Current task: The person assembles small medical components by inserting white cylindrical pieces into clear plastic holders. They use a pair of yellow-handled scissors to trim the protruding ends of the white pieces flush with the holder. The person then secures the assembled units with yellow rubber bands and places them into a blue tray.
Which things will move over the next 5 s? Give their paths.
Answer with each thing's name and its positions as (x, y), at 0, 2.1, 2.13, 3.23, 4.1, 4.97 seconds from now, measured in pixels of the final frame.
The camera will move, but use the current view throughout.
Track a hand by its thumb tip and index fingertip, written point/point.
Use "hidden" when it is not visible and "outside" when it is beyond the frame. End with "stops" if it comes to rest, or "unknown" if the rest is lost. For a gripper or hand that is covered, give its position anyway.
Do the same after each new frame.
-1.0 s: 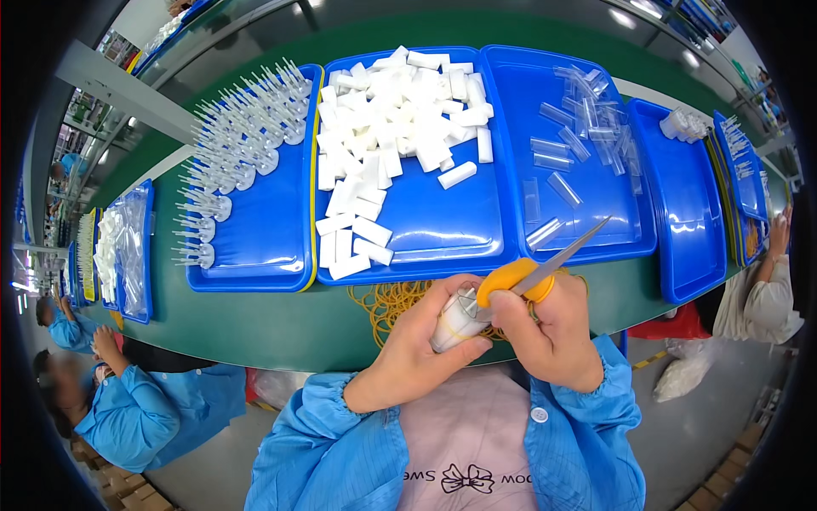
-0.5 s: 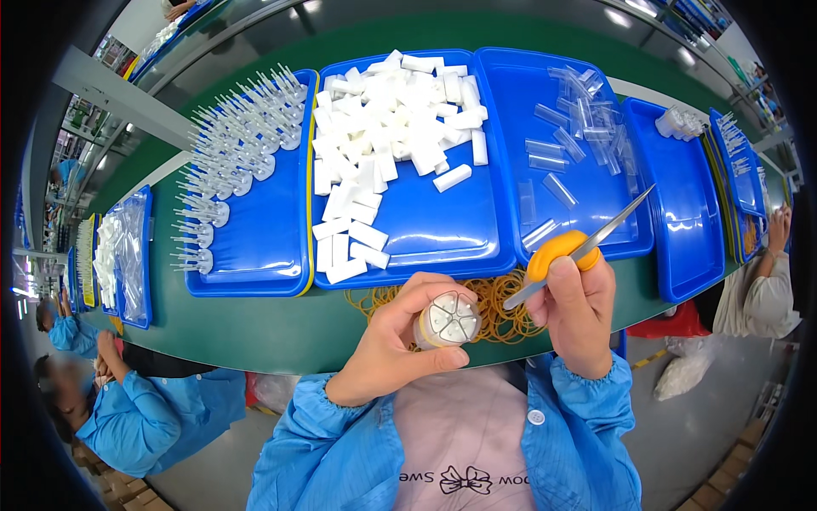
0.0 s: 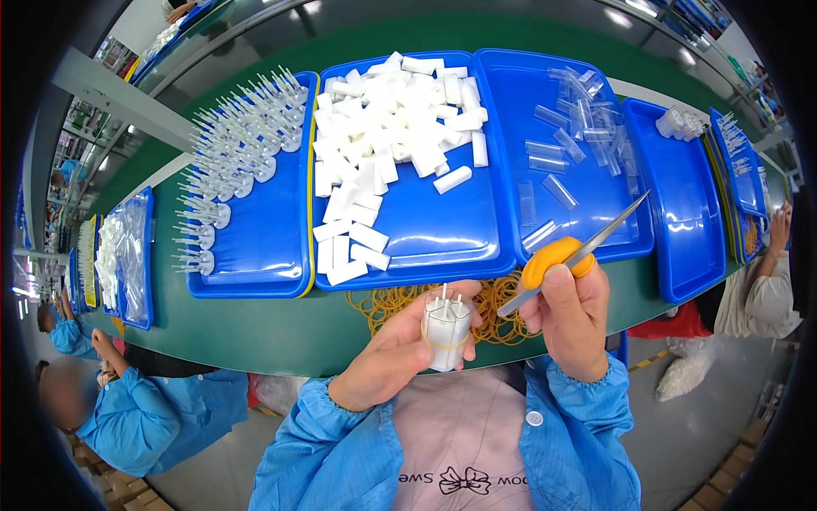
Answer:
metal tweezers: hidden (567, 260) (567, 260) (527, 274) (532, 263) hidden
rubber-banded white and clear assembly: (446, 333) (448, 339) (447, 338) (459, 339) (469, 362) (436, 309)
left hand: (435, 341)/(471, 287) (420, 314)/(482, 298) (417, 314)/(483, 298) (451, 336)/(483, 311) (452, 353)/(499, 339) (413, 298)/(451, 263)

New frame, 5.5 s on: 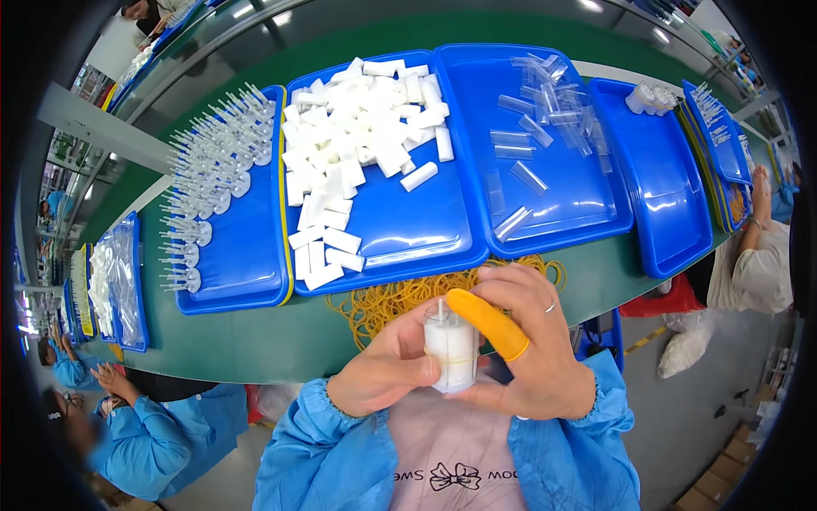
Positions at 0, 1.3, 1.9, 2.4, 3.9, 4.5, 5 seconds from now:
rubber-banded white and clear assembly: (451, 351) (467, 337) (465, 335) (468, 341) (631, 95) stops
left hand: (439, 360)/(472, 301) (448, 337)/(480, 293) (451, 334)/(478, 293) (448, 331)/(478, 300) (344, 309)/(330, 295) (219, 289)/(210, 286) (191, 281)/(180, 275)
right hand: (457, 385)/(460, 308) (454, 379)/(469, 300) (449, 377)/(464, 301) (453, 380)/(465, 303) (629, 96)/(637, 77) (519, 94)/(512, 41) (384, 247)/(346, 252)

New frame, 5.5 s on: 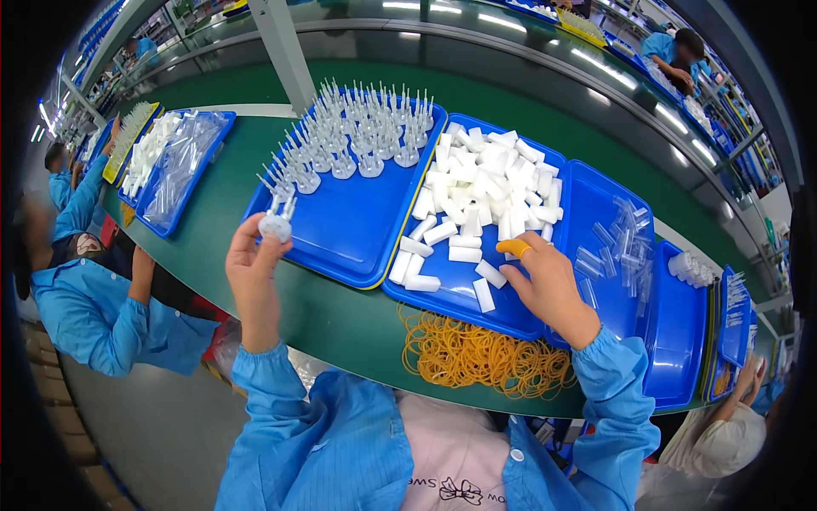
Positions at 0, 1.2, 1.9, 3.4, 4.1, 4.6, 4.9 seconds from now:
clear pronged plastic holder: (277, 222) (509, 391) (507, 393) (482, 349) (487, 351) (489, 352) (485, 339)
white cylindrical piece: (513, 254) (590, 343) (581, 352) (490, 339) (497, 350) (503, 358) hidden
white cylindrical piece: (492, 273) (492, 273) (492, 273) (492, 273) (540, 302) (492, 346) (485, 338)
left hand: (271, 230)/(266, 214) (500, 403)/(517, 380) (506, 403)/(521, 387) (463, 367)/(465, 344) (459, 366)/(471, 356) (466, 365)/(487, 349) (461, 354)/(463, 334)
right hand: (509, 271)/(509, 253) (614, 338)/(598, 321) (604, 341)/(588, 328) (517, 285)/(519, 264) (561, 279)/(547, 288) (499, 333)/(504, 330) (529, 320)/(527, 301)

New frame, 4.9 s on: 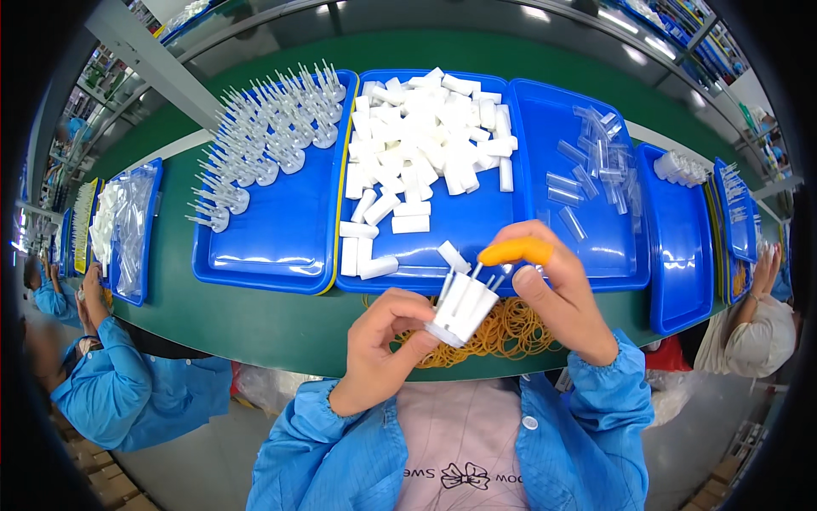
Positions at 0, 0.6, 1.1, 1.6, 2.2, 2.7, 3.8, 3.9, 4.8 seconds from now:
clear pronged plastic holder: (456, 318) (438, 313) (395, 284) (400, 291) (439, 316) (442, 318) (420, 305) (427, 307) (437, 318)
white cylindrical piece: (453, 257) (453, 257) (453, 257) (494, 225) (470, 262) (462, 294) (434, 297) (442, 300) hidden
white cylindrical piece: (411, 224) (411, 224) (411, 224) (411, 224) (411, 224) (411, 224) (466, 218) (468, 225) (441, 300)
left hand: (438, 338)/(432, 316) (420, 324)/(415, 307) (383, 298)/(375, 280) (383, 310)/(381, 291) (424, 332)/(435, 320) (425, 335)/(429, 313) (404, 323)/(410, 310) (411, 326)/(420, 313) (421, 327)/(417, 307)
right hand: (501, 285)/(493, 262) (479, 310)/(464, 298) (471, 267)/(472, 252) (484, 223)/(479, 222) (476, 230)/(458, 247) (471, 281)/(458, 266) (483, 211)/(471, 200) (484, 213)/(472, 214) (440, 296)/(441, 283)

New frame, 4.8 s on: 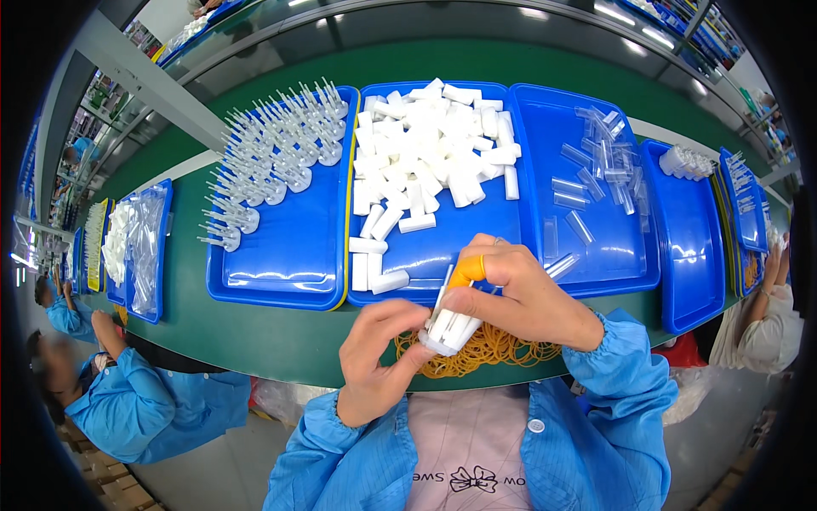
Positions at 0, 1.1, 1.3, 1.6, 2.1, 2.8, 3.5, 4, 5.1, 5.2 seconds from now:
clear pronged plastic holder: (447, 330) (462, 336) (468, 341) (469, 341) (463, 348) (454, 321) (479, 332) (475, 327) (484, 340) (484, 340)
white cylindrical piece: (416, 224) (489, 258) (497, 268) (487, 300) (471, 346) hidden hidden hidden hidden hidden
clear plastic sleeve: (580, 227) (580, 227) (580, 227) (580, 227) (580, 227) (561, 262) (535, 304) (536, 307) (498, 336) (498, 335)
left hand: (432, 339)/(427, 320) (441, 358)/(452, 349) (443, 363)/(460, 356) (443, 365)/(461, 359) (463, 385)/(443, 318) (447, 350)/(427, 291) (474, 362)/(471, 316) (468, 356)/(458, 304) (470, 367)/(462, 325) (471, 365)/(463, 323)
right hand: (448, 309)/(450, 296) (508, 241)/(493, 231) (514, 255)/(499, 233) (503, 291)/(490, 268) (487, 349)/(483, 324) (584, 244)/(587, 220) (533, 325)/(552, 273) (535, 325)/(547, 281) (519, 348)/(527, 334) (518, 347)/(526, 333)

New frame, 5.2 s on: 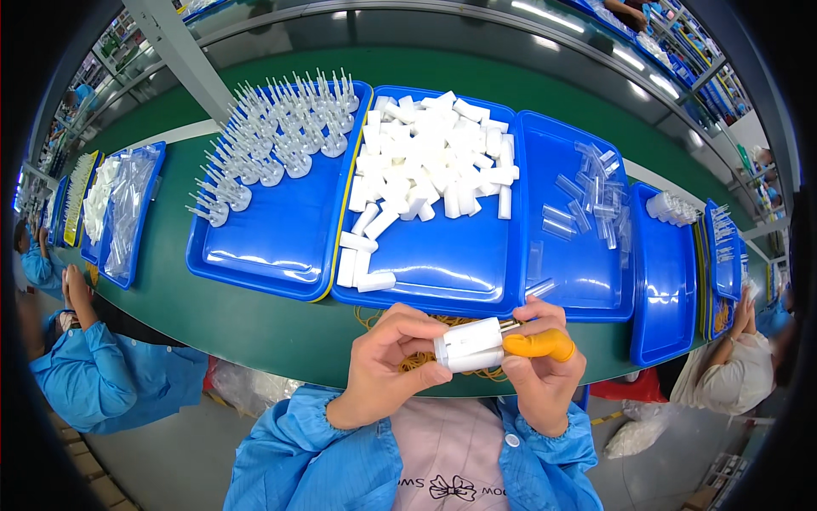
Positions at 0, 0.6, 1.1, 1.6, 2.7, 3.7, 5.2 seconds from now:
clear pronged plastic holder: (465, 349) (442, 316) (446, 320) (456, 336) (457, 320) (466, 333) (473, 333)
clear plastic sleeve: (477, 346) (450, 326) (452, 329) hidden hidden hidden hidden
clear plastic sleeve: (540, 287) (540, 287) (561, 280) (526, 315) (510, 325) (479, 344) (485, 341)
clear plastic sleeve: (535, 258) (535, 258) (535, 258) (535, 258) (535, 258) (535, 258) (531, 301)
left hand: (450, 372)/(446, 331) (420, 331)/(425, 289) (424, 337)/(430, 297) (441, 364)/(435, 323) (441, 347)/(435, 303) (451, 364)/(441, 321) (461, 365)/(453, 323)
right hand: (497, 359)/(506, 347) (557, 301)/(556, 277) (578, 293)/(573, 268) (543, 308)/(549, 279) (532, 327)/(543, 299) (513, 337)/(517, 311) (535, 303)/(547, 267)

